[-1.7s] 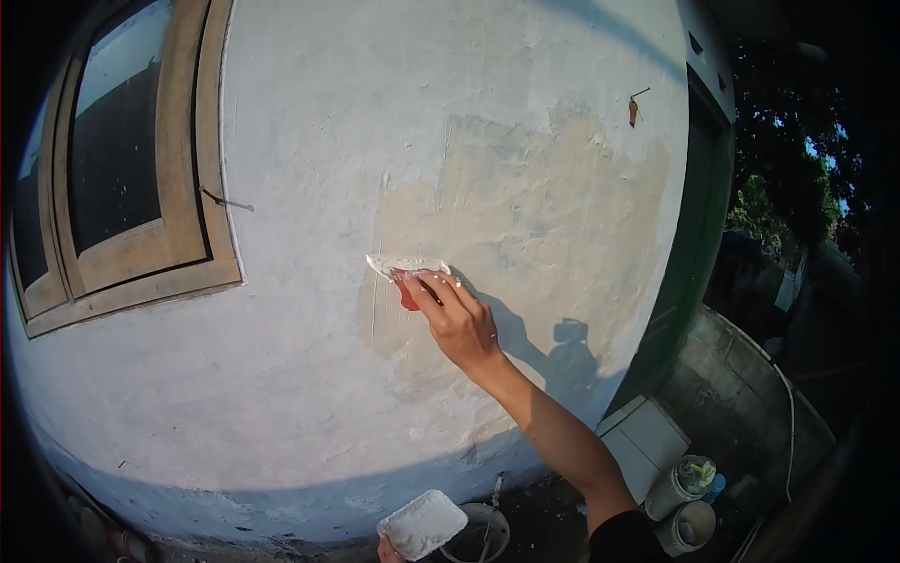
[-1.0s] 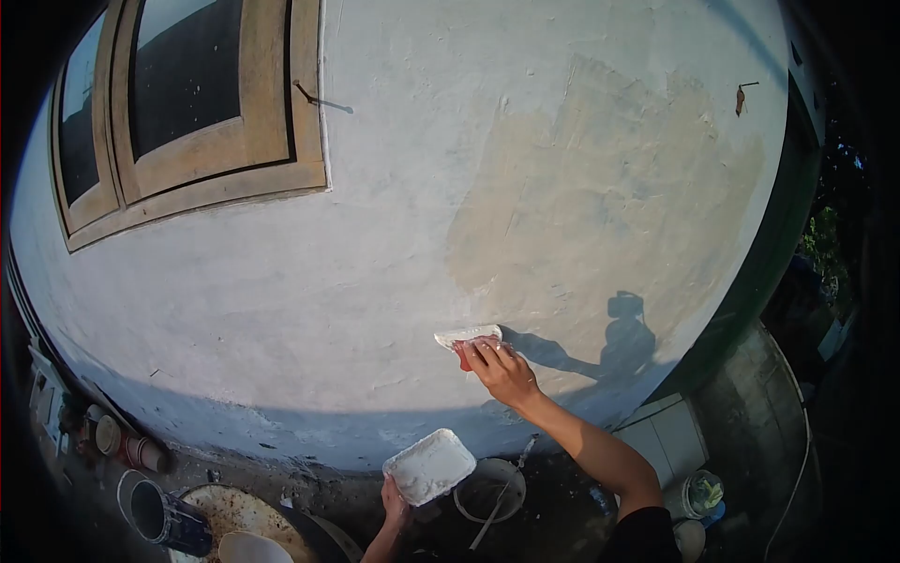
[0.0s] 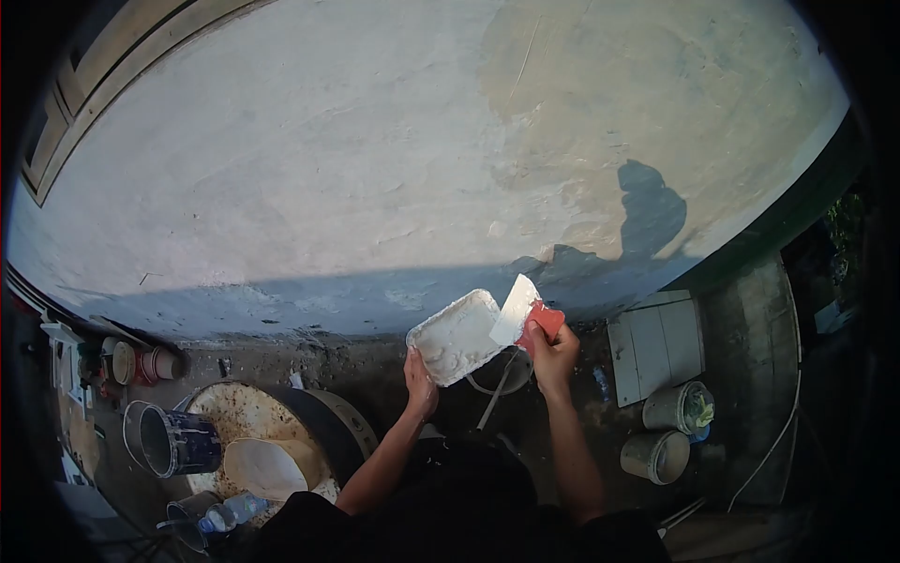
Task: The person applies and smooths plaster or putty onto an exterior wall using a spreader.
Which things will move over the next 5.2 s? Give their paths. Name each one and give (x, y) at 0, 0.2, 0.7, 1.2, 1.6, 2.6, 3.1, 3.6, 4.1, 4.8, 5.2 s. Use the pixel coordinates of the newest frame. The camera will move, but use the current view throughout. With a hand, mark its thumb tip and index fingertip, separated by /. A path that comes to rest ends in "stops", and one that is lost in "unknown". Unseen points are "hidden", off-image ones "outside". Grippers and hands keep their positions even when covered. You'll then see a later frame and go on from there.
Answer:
red putty spreader: (525, 317) (520, 332) (521, 347) (509, 354) (498, 341) (592, 126) (472, 174) (571, 116) (543, 97) (493, 230) (580, 90)
white rectangular putty tray: (456, 338) (460, 338) (474, 336) (475, 333) (479, 340) (464, 338) (443, 337) (443, 341) (443, 351) (433, 402) (442, 399)
left hand: (412, 346)/(431, 336) (419, 348)/(436, 338) (433, 349)/(444, 338) (438, 349)/(445, 336) (450, 354)/(455, 336) (423, 348)/(438, 342) (399, 352)/(412, 342) (400, 353)/(412, 343) (400, 362)/(415, 354) (393, 419)/(405, 409) (399, 416)/(414, 404)
right hand: (534, 322)/(535, 318) (527, 340)/(531, 337) (522, 351)/(526, 352) (510, 355)/(510, 354) (502, 341)/(502, 338) (584, 159)/(591, 146) (478, 200)/(474, 180) (592, 153)/(579, 124) (556, 128)/(540, 104) (499, 251)/(489, 236) (596, 130)/(583, 105)

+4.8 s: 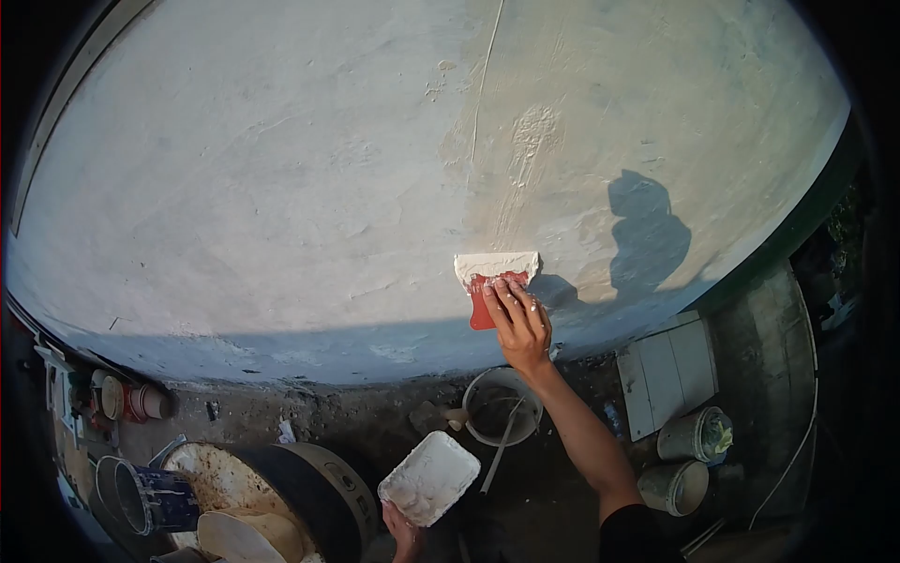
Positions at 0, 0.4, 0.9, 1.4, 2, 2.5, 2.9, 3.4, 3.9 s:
red putty spreader: (495, 280) (635, 63) (518, 183) (583, 163) (510, 227) (523, 223) outside (450, 297) (595, 114)
white rectangular putty tray: (429, 479) (438, 479) (436, 480) (426, 486) (425, 484) (417, 485) (427, 479) (408, 490) (415, 483)
left hand: (382, 499)/(396, 485) (388, 499)/(405, 483) (387, 501)/(403, 487) (379, 507)/(394, 490) (378, 504)/(393, 489) (367, 508)/(385, 490) (372, 503)/(389, 485) (362, 513)/(376, 497) (366, 509)/(380, 488)
right hand: (503, 307)/(491, 289) (660, 129)/(648, 84) (517, 231)/(507, 204) (611, 208)/(589, 174) (519, 266)/(496, 236) (542, 263)/(511, 232) outside (454, 325)/(436, 304) (603, 167)/(577, 135)

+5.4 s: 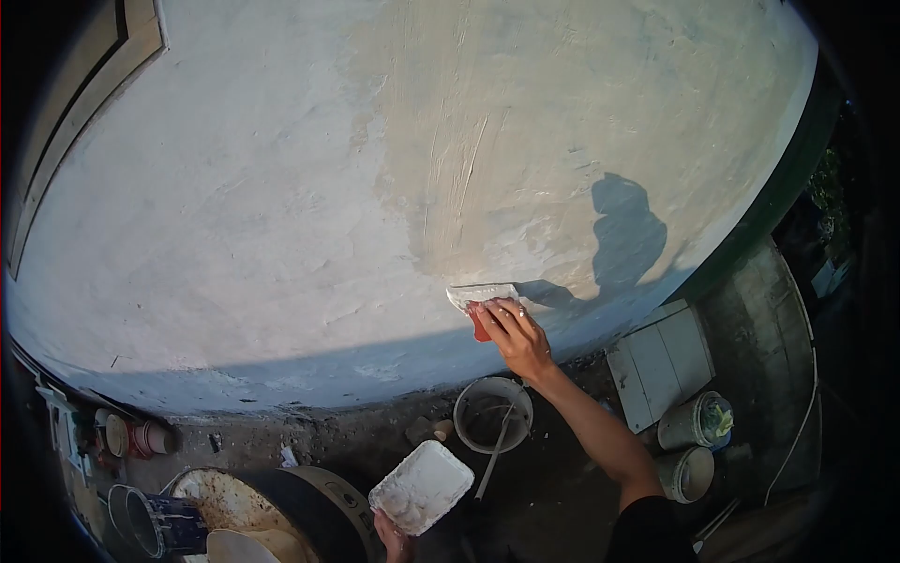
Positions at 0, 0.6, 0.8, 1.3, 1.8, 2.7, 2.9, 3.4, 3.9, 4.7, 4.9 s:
red putty spreader: (484, 304) (455, 224) (445, 309) (525, 392) (542, 448) (562, 419) (557, 418) (551, 411) (532, 411) (517, 414) (512, 415)
white rectangular putty tray: (422, 487) (425, 485) (416, 492) (437, 456) (484, 442) (506, 441) (503, 440) (506, 442) (505, 445) (500, 448) (498, 449)
left hand: (371, 509)/(388, 490) (377, 508)/(393, 492) (369, 511)/(387, 497) (381, 478)/(401, 460) (435, 469)/(447, 449) (459, 461)/(471, 442) (457, 456)/(470, 439) (447, 450)/(469, 437) (450, 443)/(474, 434) stops
right hand: (496, 324)/(482, 303) (454, 263)/(443, 236) (451, 337)/(441, 316) (542, 398)/(539, 381) (550, 448)/(561, 446) (571, 419)/(584, 414) (567, 420)/(578, 413) (563, 412)/(567, 404) (543, 411)/(551, 401) (525, 419)/(527, 407) (517, 420)/(519, 408)

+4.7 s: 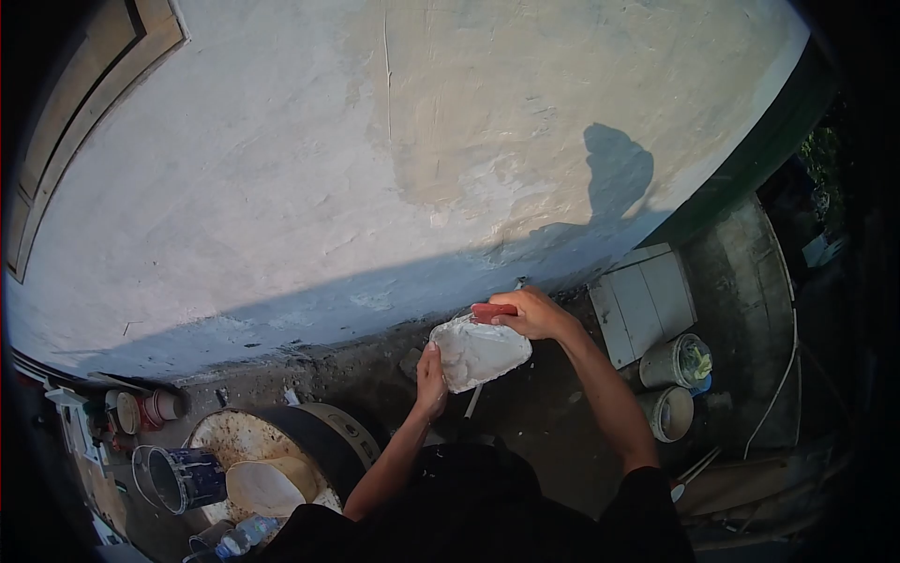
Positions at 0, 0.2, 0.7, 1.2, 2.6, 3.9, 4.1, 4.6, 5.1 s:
red putty spreader: (489, 318) (485, 319) (480, 322) (499, 297) (528, 191) (617, 88) (569, 103) (481, 188) (592, 120)
white rectangular putty tray: (478, 353) (477, 355) (476, 352) (470, 330) (438, 338) (444, 345) (441, 354) (425, 375) (424, 371)
left hand: (432, 343)/(454, 341) (432, 344)/(453, 341) (430, 342)/(453, 340) (419, 326)/(445, 322) (385, 343)/(410, 333) (391, 351)/(417, 341) (388, 362)/(411, 351) (376, 385)/(399, 374) (373, 382)/(398, 368)
right hand: (496, 323)/(498, 313) (489, 324)/(491, 314) (484, 323)/(488, 313) (510, 302)/(505, 288) (523, 208)/(524, 190) (631, 121)/(630, 101) (574, 130)/(566, 108) (485, 213)/(477, 191) (578, 140)/(586, 126)

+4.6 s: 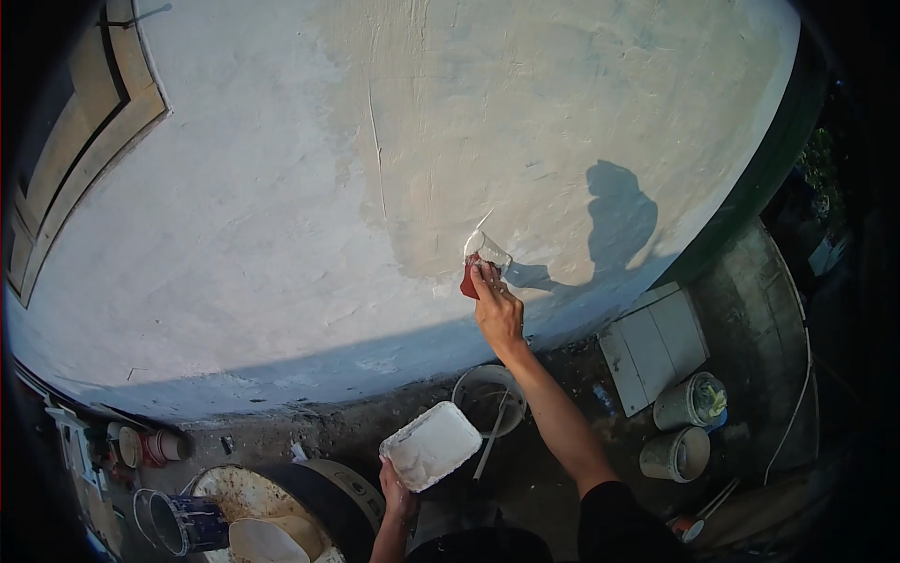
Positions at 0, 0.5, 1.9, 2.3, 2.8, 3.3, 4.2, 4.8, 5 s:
red putty spreader: (482, 260) (595, 185) (501, 259) (535, 189) (472, 274) (498, 161) (519, 232) (495, 289) (499, 290)
white rectangular putty tray: (430, 446) (429, 442) (440, 452) (443, 464) (449, 475) (446, 475) (439, 474) (449, 472) (446, 474)
left hand: (380, 457)/(404, 445) (377, 453)/(402, 439) (389, 462)/(410, 450) (396, 474)/(417, 463) (402, 485)/(419, 475) (399, 484)/(416, 475) stops
right hand: (488, 286)/(479, 264) (581, 209)/(589, 193) (509, 285)/(493, 264) (552, 226)/(534, 199) (474, 299)/(460, 284) (513, 200)/(495, 180) (537, 260)/(521, 242) (504, 307)/(489, 291) (512, 309)/(498, 294)

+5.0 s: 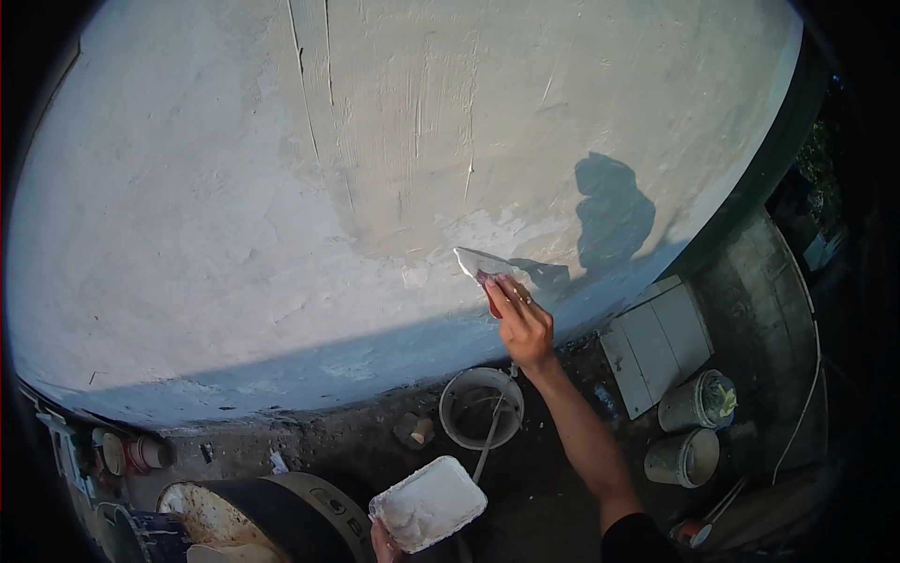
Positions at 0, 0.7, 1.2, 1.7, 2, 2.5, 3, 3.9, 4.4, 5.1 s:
red putty spreader: (491, 274) (458, 277) (481, 253) (504, 282) (567, 229) (442, 295) (471, 154) (392, 96) (436, 310) (488, 302)
white rectangular putty tray: (429, 504) (419, 508) (422, 505) (425, 502) (429, 503) (424, 508) (426, 506) (425, 504) (410, 506) (425, 503)
left hand: (371, 514)/(386, 502) (364, 518)/(379, 506) (364, 514)/(380, 504) (368, 511)/(383, 500) (372, 511)/(387, 499) (366, 519)/(387, 504) (366, 519)/(390, 504) (364, 516)/(392, 505) (350, 519)/(373, 502) (362, 511)/(388, 496)
right hand: (509, 301)/(490, 279) (455, 304)/(442, 277) (492, 269)/(494, 255) (512, 287)/(517, 276) (557, 258)/(564, 237) (447, 325)/(431, 307) (484, 208)/(457, 181) (412, 148)/(379, 122) (448, 333)/(434, 320) (493, 323)/(479, 308)

